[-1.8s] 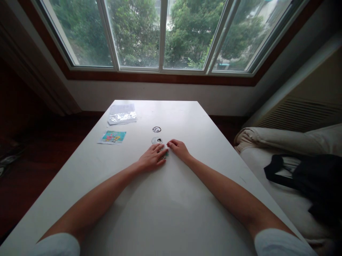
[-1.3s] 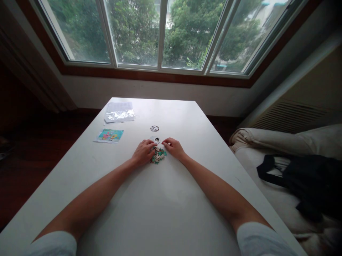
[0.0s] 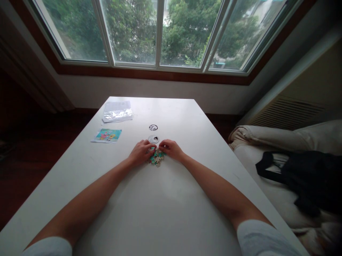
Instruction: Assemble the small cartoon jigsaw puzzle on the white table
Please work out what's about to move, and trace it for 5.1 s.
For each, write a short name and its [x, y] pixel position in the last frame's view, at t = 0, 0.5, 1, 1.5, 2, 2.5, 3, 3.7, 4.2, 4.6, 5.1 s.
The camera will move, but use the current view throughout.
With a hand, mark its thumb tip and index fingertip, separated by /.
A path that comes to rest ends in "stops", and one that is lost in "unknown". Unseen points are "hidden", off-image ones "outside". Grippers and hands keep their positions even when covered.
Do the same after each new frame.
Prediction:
left hand: [154, 151]/[157, 147] [155, 152]/[155, 152] [146, 144]/[145, 146] [155, 151]/[155, 149] [154, 150]/[154, 152] [146, 144]/[146, 145] [148, 147]/[148, 147] [148, 146]/[150, 146] [150, 149]/[155, 148] [148, 147]/[153, 147] [156, 153]/[158, 151]
right hand: [160, 148]/[160, 149] [161, 146]/[161, 147] [168, 140]/[165, 139] [164, 144]/[162, 144] [160, 152]/[159, 151] [161, 154]/[157, 152] [161, 155]/[160, 155] [166, 147]/[164, 147] [165, 144]/[163, 143] [161, 151]/[161, 149] [166, 151]/[164, 148]

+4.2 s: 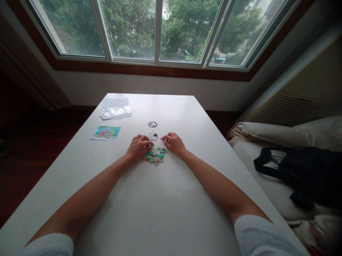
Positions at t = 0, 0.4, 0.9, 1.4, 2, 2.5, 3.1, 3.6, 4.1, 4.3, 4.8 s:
left hand: [150, 146]/[154, 145] [147, 144]/[152, 144] [155, 150]/[158, 148] [154, 148]/[156, 145] [154, 146]/[158, 144] [152, 143]/[156, 142] [151, 144]/[154, 144] [144, 139]/[145, 140] [145, 142]/[148, 138] [142, 141]/[143, 139] [144, 142]/[145, 137]
right hand: [165, 141]/[162, 140] [160, 147]/[161, 146] [165, 147]/[163, 144] [162, 144]/[162, 145] [161, 148]/[159, 145] [160, 147]/[158, 146] [162, 144]/[160, 143] stops

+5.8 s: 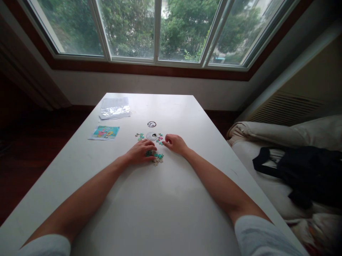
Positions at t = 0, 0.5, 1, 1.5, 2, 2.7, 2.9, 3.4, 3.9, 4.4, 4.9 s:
left hand: [155, 158]/[158, 153] [150, 149]/[151, 149] [148, 146]/[151, 143] [148, 146]/[149, 146] [145, 143]/[148, 141] [148, 144]/[151, 144] [148, 144]/[151, 143] [145, 143]/[147, 142] [149, 146]/[149, 145] [145, 142]/[146, 143] [148, 145]/[151, 144]
right hand: [163, 142]/[167, 143] [161, 149]/[164, 148] [161, 151]/[161, 148] [158, 150]/[160, 151] [157, 147]/[159, 148] [167, 137]/[168, 140] [167, 137]/[170, 140] [166, 136]/[170, 140] [168, 136]/[168, 138] [162, 147]/[162, 146] [162, 143]/[160, 142]

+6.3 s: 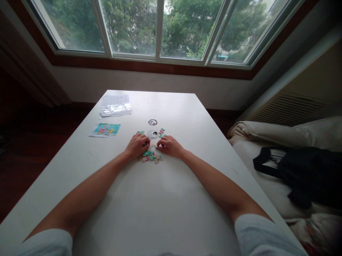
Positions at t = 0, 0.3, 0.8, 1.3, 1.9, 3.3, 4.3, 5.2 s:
right hand: [158, 148]/[158, 148] [162, 141]/[161, 141] [157, 150]/[157, 147] [161, 142]/[160, 140] [158, 144]/[159, 145] [155, 157]/[157, 154] [156, 150]/[155, 150] [161, 145]/[161, 144]

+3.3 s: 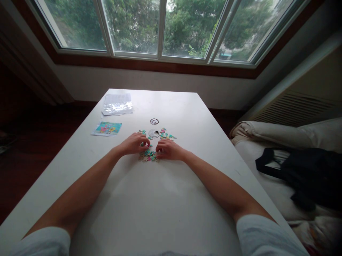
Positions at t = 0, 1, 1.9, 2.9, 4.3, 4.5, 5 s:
left hand: [149, 148]/[150, 147] [146, 143]/[149, 144] [148, 147]/[146, 147] [151, 143]/[152, 144] [148, 141]/[148, 141] stops
right hand: [157, 157]/[158, 154] [158, 149]/[156, 150] [163, 144]/[162, 144] [157, 147]/[158, 147] [161, 147]/[159, 148] [160, 146]/[157, 145] [160, 142]/[158, 139]

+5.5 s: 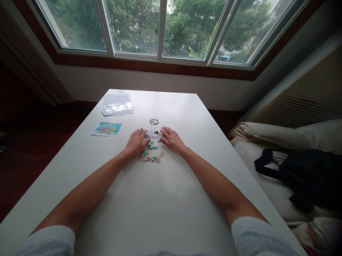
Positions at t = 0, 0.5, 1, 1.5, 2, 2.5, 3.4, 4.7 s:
left hand: [150, 140]/[148, 131] [149, 139]/[148, 130] [145, 133]/[148, 129] [146, 136]/[149, 134] [149, 141]/[151, 142] [146, 136]/[148, 136] [147, 141]/[150, 143] [145, 139]/[148, 140]
right hand: [161, 139]/[160, 131] [160, 137]/[161, 128] [160, 141]/[159, 135] [161, 144]/[158, 136] [163, 139]/[161, 137] [163, 139]/[161, 133] [162, 142]/[161, 133] [156, 150]/[150, 143]

